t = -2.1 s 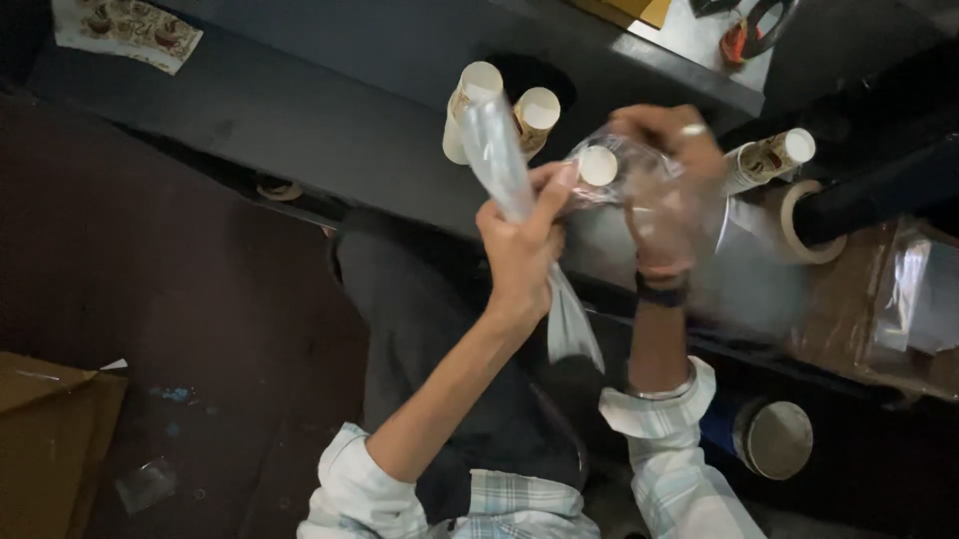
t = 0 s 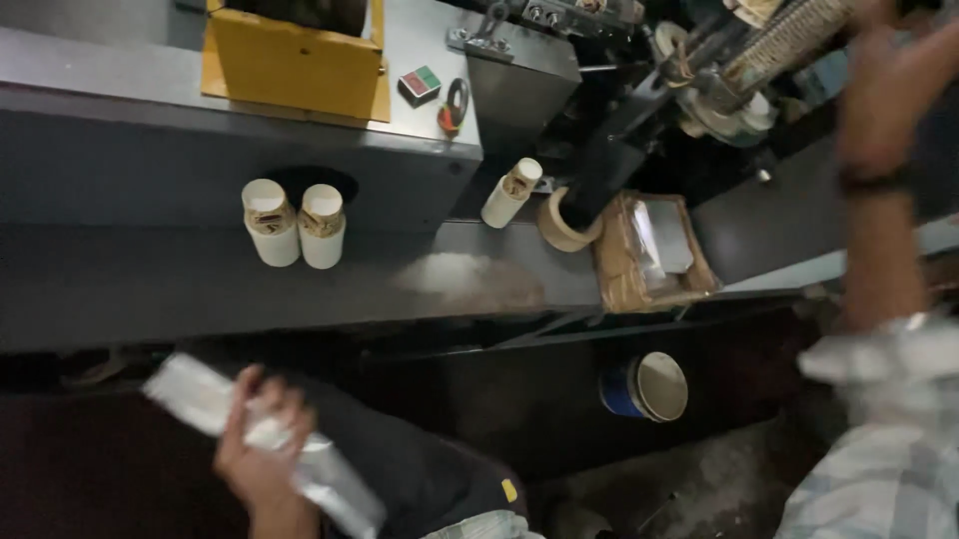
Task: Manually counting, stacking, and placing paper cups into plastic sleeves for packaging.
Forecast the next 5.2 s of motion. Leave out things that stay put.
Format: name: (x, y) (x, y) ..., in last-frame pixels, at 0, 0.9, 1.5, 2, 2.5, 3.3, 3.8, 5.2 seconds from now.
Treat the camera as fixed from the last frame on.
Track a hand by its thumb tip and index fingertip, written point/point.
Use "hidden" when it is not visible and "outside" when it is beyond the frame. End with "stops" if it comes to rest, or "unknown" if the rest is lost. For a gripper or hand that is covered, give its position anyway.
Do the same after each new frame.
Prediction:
bundle of clear plastic sleeves: (270, 442) (322, 423) (131, 504) (397, 445) (357, 442) (333, 453) stops
long stack of paper cups: hidden hidden (283, 505) (496, 295) (500, 178) (440, 199) (418, 182) (393, 225)
left hand: (242, 407)/(266, 386) (308, 366)/(325, 352) (145, 458)/(182, 428) (372, 393)/(415, 398) (371, 386)/(389, 385) (345, 402)/(363, 402) stops

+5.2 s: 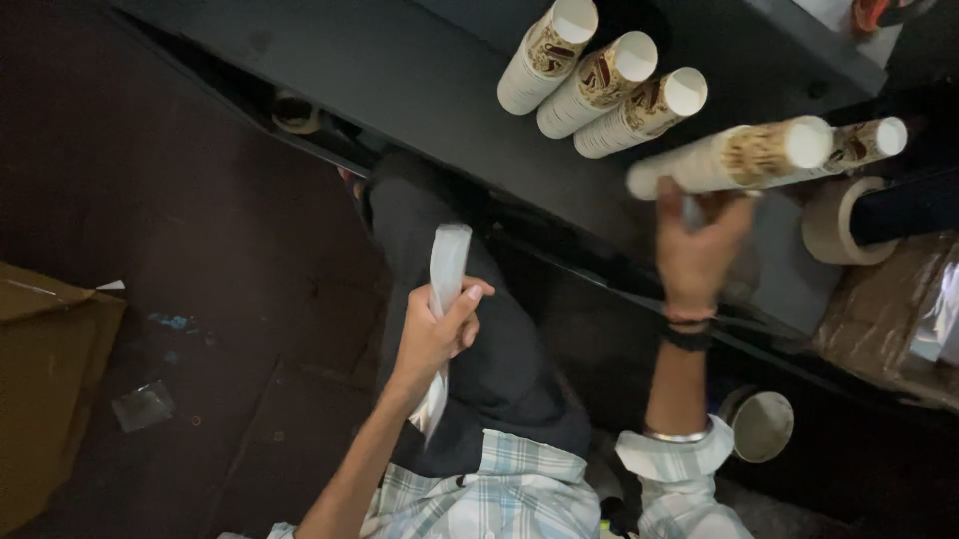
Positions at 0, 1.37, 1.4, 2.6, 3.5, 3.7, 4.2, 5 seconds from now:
bundle of clear plastic sleeves: (441, 325) (437, 324) (437, 324) (448, 331) (438, 331) (438, 332) (436, 336) (465, 361)
stack of printed paper cups: (847, 150) (847, 150) (847, 150) (865, 151) (734, 184) (730, 184) (723, 184) (723, 184)
stack of printed paper cups: (727, 160) (702, 131) (702, 131) (685, 150) stops
short stack of printed paper cups: hidden hidden hidden hidden hidden hidden (833, 175) (805, 158)
left hand: (475, 289)/(488, 296) (473, 288)/(487, 297) (473, 288)/(487, 297) (484, 296)/(493, 303) (476, 296)/(488, 303) (475, 297)/(488, 305) (475, 300)/(487, 307) (472, 342)/(480, 320)
right hand: (669, 182)/(734, 162) (679, 154)/(751, 130) (679, 156)/(758, 132) (830, 158)/(907, 142) (704, 199)/(786, 162) (732, 194)/(808, 156) (762, 188)/(852, 154) (713, 223)/(805, 213)

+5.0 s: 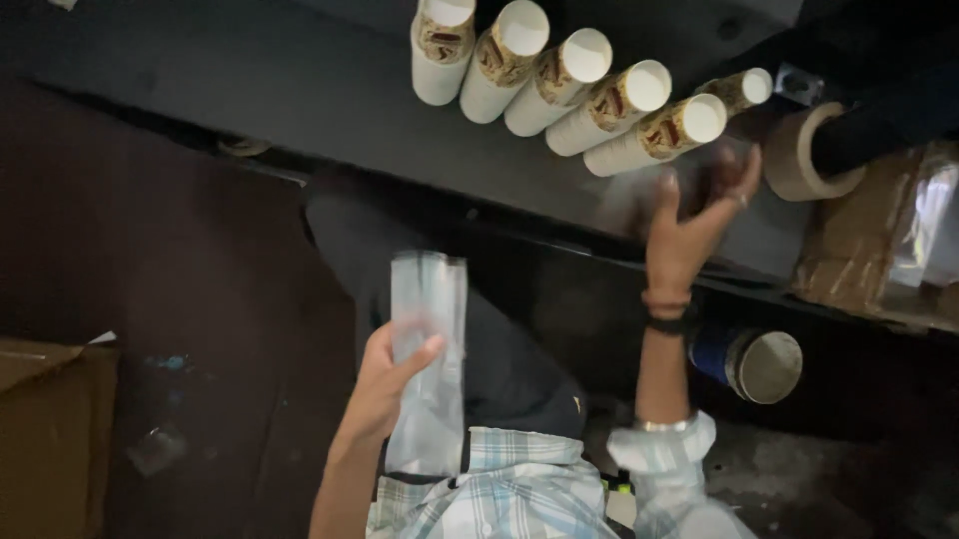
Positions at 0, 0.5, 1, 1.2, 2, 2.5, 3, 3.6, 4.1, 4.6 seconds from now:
bundle of clear plastic sleeves: (427, 364) (449, 367) (444, 385) (440, 362) (417, 364) (422, 374) (453, 410) (599, 210) (498, 324) (385, 398)
stack of printed paper cups: (655, 138) (655, 138) (655, 138) (655, 138) (655, 138) (655, 138) (655, 138) (662, 130) (509, 324) (431, 445)
clear plastic sleeve: hidden hidden hidden hidden (544, 401) (386, 357) (469, 411) (623, 78) (510, 324) (432, 438)
left hand: (429, 345)/(439, 319) (465, 340)/(470, 342) (478, 340)/(489, 336) (473, 325)/(481, 337) (463, 321)/(466, 309) (445, 337)/(450, 336) (499, 409)/(512, 393) (638, 139)/(635, 139) (514, 257)/(519, 253) (423, 371)/(417, 373)
right hand: (658, 178)/(747, 152) (477, 301)/(477, 269) (476, 304)/(469, 286) (477, 298)/(483, 255) (513, 328)/(503, 327) (507, 287)/(492, 306) (510, 411)/(484, 395) (706, 97)/(701, 68) (552, 255)/(556, 254) (454, 429)/(452, 432)

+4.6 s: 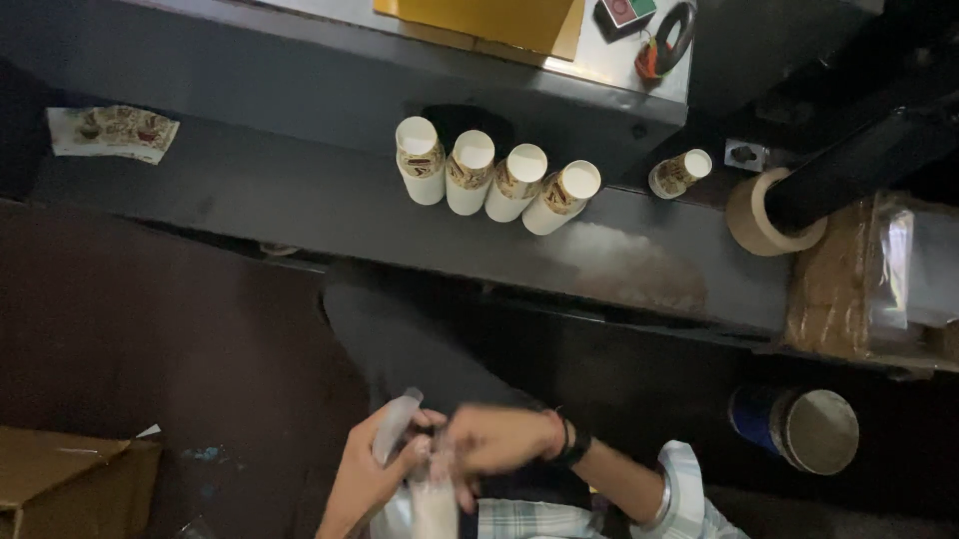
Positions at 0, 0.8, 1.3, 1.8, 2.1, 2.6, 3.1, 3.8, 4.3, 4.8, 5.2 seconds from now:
bundle of clear plastic sleeves: (393, 457) (391, 438) (390, 427) (378, 452) (390, 447) (379, 431) (407, 433) (498, 288) (503, 369) (424, 441) (418, 431)
stack of printed paper cups: (562, 198) (562, 198) (562, 198) (562, 198) (562, 198) (562, 198) (562, 198) (562, 198) (547, 317) (465, 464) (460, 469)
clear plastic sleeve: hidden hidden hidden (405, 406) (418, 406) (396, 470) (401, 498) (576, 262) (552, 325) (465, 457) (460, 462)
right hand: (451, 484)/(453, 488) (436, 374)/(426, 347) (424, 422)/(424, 413) (424, 394)/(427, 385) (439, 392)/(434, 394) (433, 388)/(417, 379) (446, 427)/(449, 433) (611, 192)/(615, 187) (552, 264)/(547, 266) (475, 398)/(474, 420) (448, 400)/(432, 378)

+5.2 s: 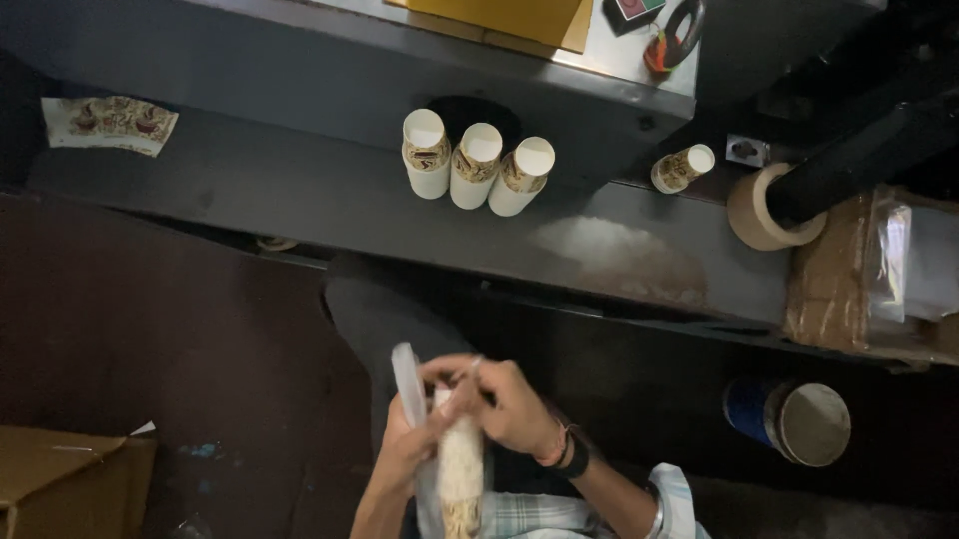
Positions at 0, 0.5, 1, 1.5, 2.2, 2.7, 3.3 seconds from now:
bundle of clear plastic sleeves: (417, 427) (420, 414) (423, 400) (419, 419) (398, 425) (415, 440) (460, 279)
clear plastic sleeve: hidden hidden hidden hidden (331, 444) (440, 424) (561, 189)
right hand: (447, 395)/(431, 373) (469, 328)/(441, 320) (434, 391)/(440, 389) (450, 370)/(451, 371) (445, 357)/(429, 352) (452, 417)/(460, 421) (550, 193)/(554, 180)

